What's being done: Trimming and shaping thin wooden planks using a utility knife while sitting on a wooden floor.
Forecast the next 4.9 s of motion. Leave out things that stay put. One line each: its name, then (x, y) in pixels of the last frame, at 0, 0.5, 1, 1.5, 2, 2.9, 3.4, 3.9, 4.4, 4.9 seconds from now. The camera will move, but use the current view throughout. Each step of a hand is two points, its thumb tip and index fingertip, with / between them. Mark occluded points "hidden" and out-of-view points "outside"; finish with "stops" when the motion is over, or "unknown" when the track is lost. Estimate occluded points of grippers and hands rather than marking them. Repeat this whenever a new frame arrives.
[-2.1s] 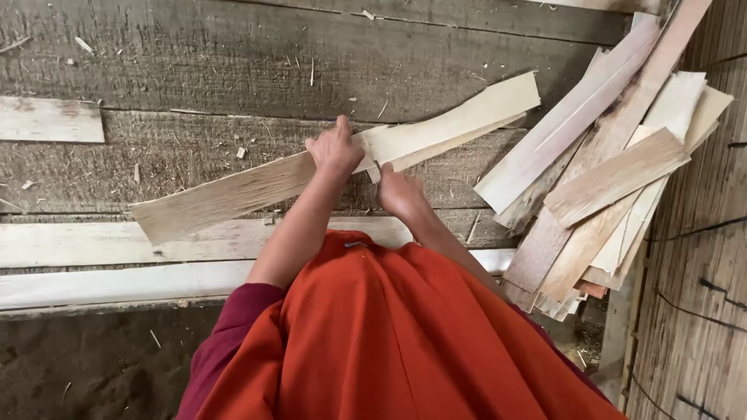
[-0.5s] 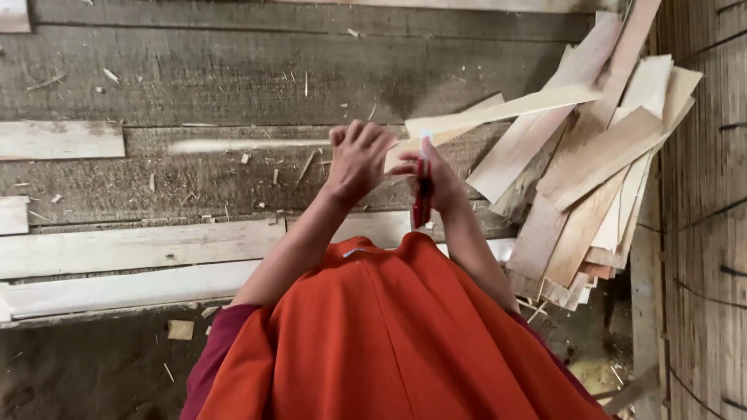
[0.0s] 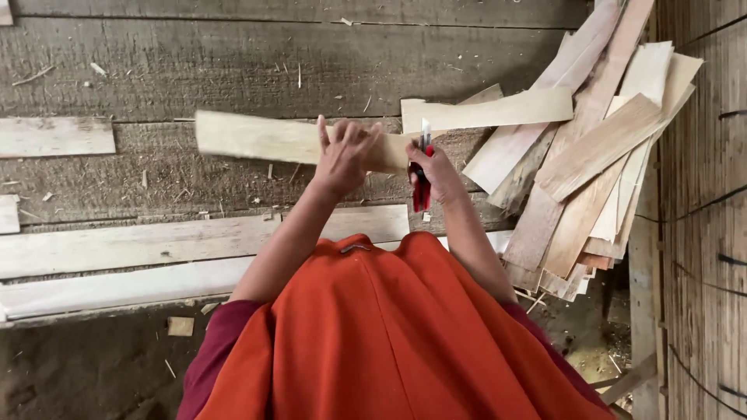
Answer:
red utility knife: (423, 169) (391, 158) (415, 124) (392, 170) (392, 173) (397, 194) (394, 180) (395, 183) (397, 185) (393, 197)
tan rough-grained plank: (298, 141) (268, 165) (277, 171) (274, 180) stops
narrow tan wood strip: (444, 132) (434, 135) (439, 127) (431, 123) stops
left hand: (356, 166)/(378, 127) (346, 174)/(343, 124) (356, 185)/(352, 135) (368, 167)/(360, 134) (374, 173)/(364, 135) stops
right hand: (405, 145)/(412, 153) (394, 164)/(383, 140) (398, 132)/(412, 117) (386, 164)/(394, 164) (383, 161)/(389, 158) (387, 187)/(392, 182) (379, 160)/(384, 159) (379, 156)/(384, 156) (377, 164)/(385, 161) (387, 191)/(390, 184)

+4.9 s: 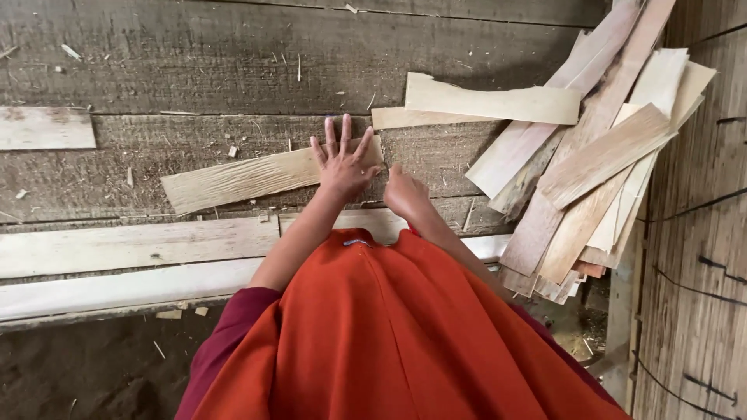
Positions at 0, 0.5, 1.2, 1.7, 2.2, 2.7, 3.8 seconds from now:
red utility knife: (397, 192) (398, 179) (397, 185) (403, 200) (409, 179) (428, 167) (189, 167)
tan rough-grained plank: (271, 174) (272, 173) (271, 174) (274, 171) (276, 179) (313, 128) (60, 159)
left hand: (376, 168)/(368, 130) (374, 169)/(368, 129) (374, 168)/(367, 129) (379, 167)/(370, 128) (371, 169)/(381, 152) (344, 165)/(334, 171) (120, 182)/(123, 182)
right hand: (391, 187)/(394, 179) (381, 153)/(388, 154) (381, 166)/(388, 160) (396, 192)/(400, 187) (390, 168)/(399, 157) (415, 143)/(423, 140) (180, 208)/(179, 153)

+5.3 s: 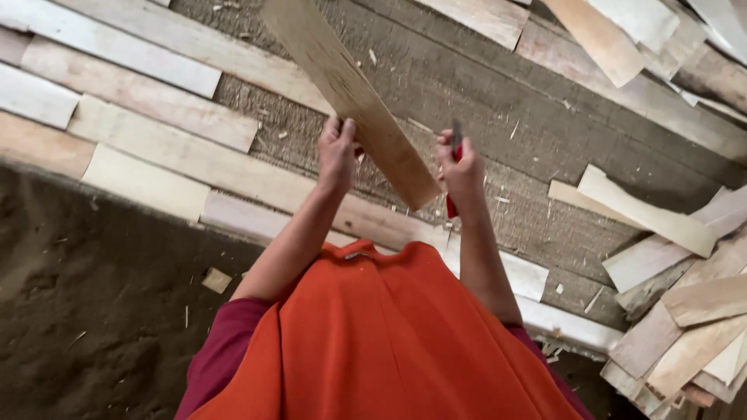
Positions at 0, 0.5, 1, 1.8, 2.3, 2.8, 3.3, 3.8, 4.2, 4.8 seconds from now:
red utility knife: (455, 163) (418, 177) (333, 94) (280, 3) outside (269, 4) (282, 13) (337, 55) (338, 58) (331, 53)
tan rough-grained plank: (350, 99) (329, 100) (273, 36) (274, 19) (265, 27) (263, 32) (263, 30) (262, 41) stops
left hand: (351, 121)/(351, 112) (340, 149)/(338, 139) (278, 81)/(277, 75) outside outside outside outside outside outside outside
right hand: (440, 146)/(445, 137) (393, 188)/(406, 163) (313, 126)/(334, 77) (270, 28)/outside (256, 18)/outside (260, 25)/outside (272, 23)/outside (320, 61)/(339, 35) (320, 66)/(339, 41) (313, 59)/(329, 34)

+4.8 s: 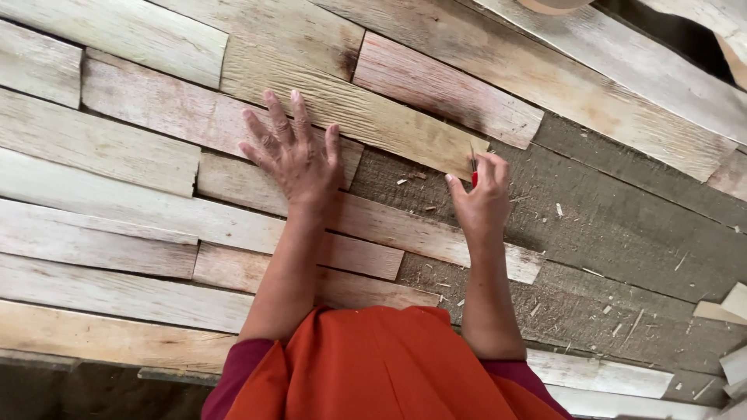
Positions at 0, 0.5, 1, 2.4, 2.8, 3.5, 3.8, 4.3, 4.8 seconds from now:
red utility knife: (475, 176) (480, 176) (474, 177) (543, 314) (627, 367) (711, 396) (744, 391) outside outside
tan rough-grained plank: (354, 113) (348, 109) (345, 107) (360, 63) (360, 63) hidden hidden hidden hidden
left hand: (333, 125)/(294, 93) (333, 123)/(295, 91) (334, 125)/(297, 93) (517, 316)/(517, 297) (600, 360)/(590, 355) (708, 410)/(700, 392) (736, 408)/(738, 397) outside outside
right hand: (450, 178)/(473, 156) (454, 177)/(479, 157) (454, 180)/(475, 160) (541, 320)/(540, 309) (626, 373)/(626, 364) (712, 401)/(710, 396) (745, 394)/(744, 387) outside outside

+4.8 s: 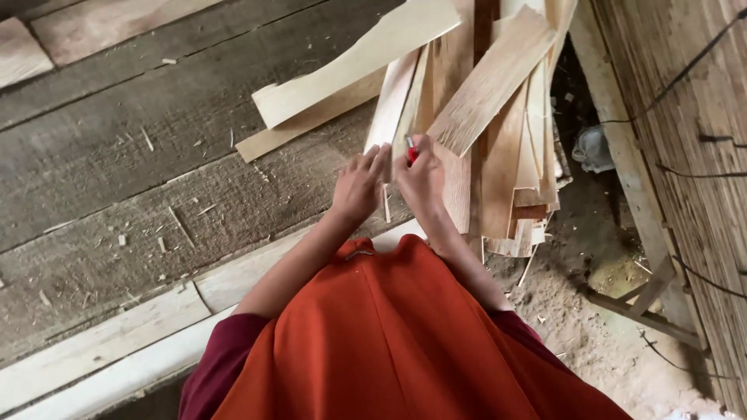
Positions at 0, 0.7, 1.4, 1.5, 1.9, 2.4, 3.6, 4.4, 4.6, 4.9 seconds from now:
red utility knife: (412, 153) (429, 166) (326, 211) (288, 238) (206, 273) (266, 245) (243, 271) (181, 259) (174, 264) (158, 269)
plank with dark stained end: (410, 105) (360, 95) (260, 178) (226, 192) (126, 247) (157, 245) (138, 260) (151, 252) (151, 255) (155, 262)
left hand: (379, 185)/(386, 146) (314, 151)/(313, 141) (210, 222)/(220, 229) (186, 227)/(194, 226) (63, 257)/(56, 243) (180, 219)/(183, 211) (217, 235)/(191, 205) (150, 273)/(111, 266) (142, 284)/(108, 271) (145, 300)/(114, 280)
right hand: (402, 158)/(407, 151) (414, 147)/(420, 141) (311, 182)/(321, 184) (263, 209)/(268, 212) (178, 268)/(178, 254) (249, 235)/(257, 229) (224, 261)/(236, 248) (181, 268)/(167, 243) (176, 279)/(163, 251) (168, 285)/(140, 252)

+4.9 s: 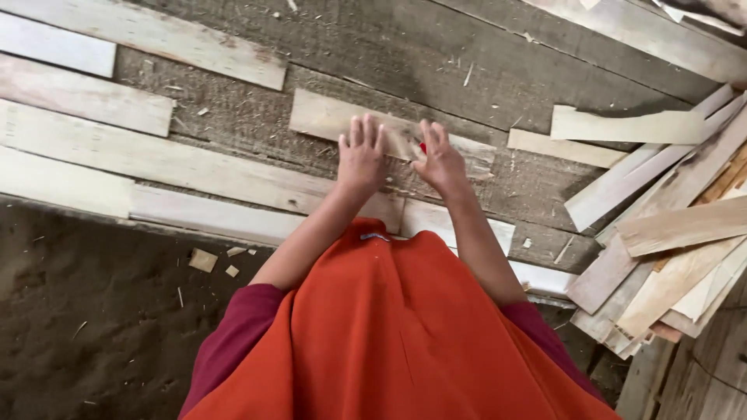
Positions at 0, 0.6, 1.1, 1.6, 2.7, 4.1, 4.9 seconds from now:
red utility knife: (423, 148) (390, 152) (250, 83) outside outside outside outside
plank with dark stained end: (391, 136) (341, 129) (204, 66) outside outside stops
left hand: (385, 163)/(381, 127) (333, 137)/(338, 149) (191, 78)/(213, 92) (79, 21)/outside outside outside outside
right hand: (416, 166)/(425, 124) (377, 176)/(383, 129) (239, 112)/(237, 45) (179, 22)/outside (145, 4)/outside outside outside

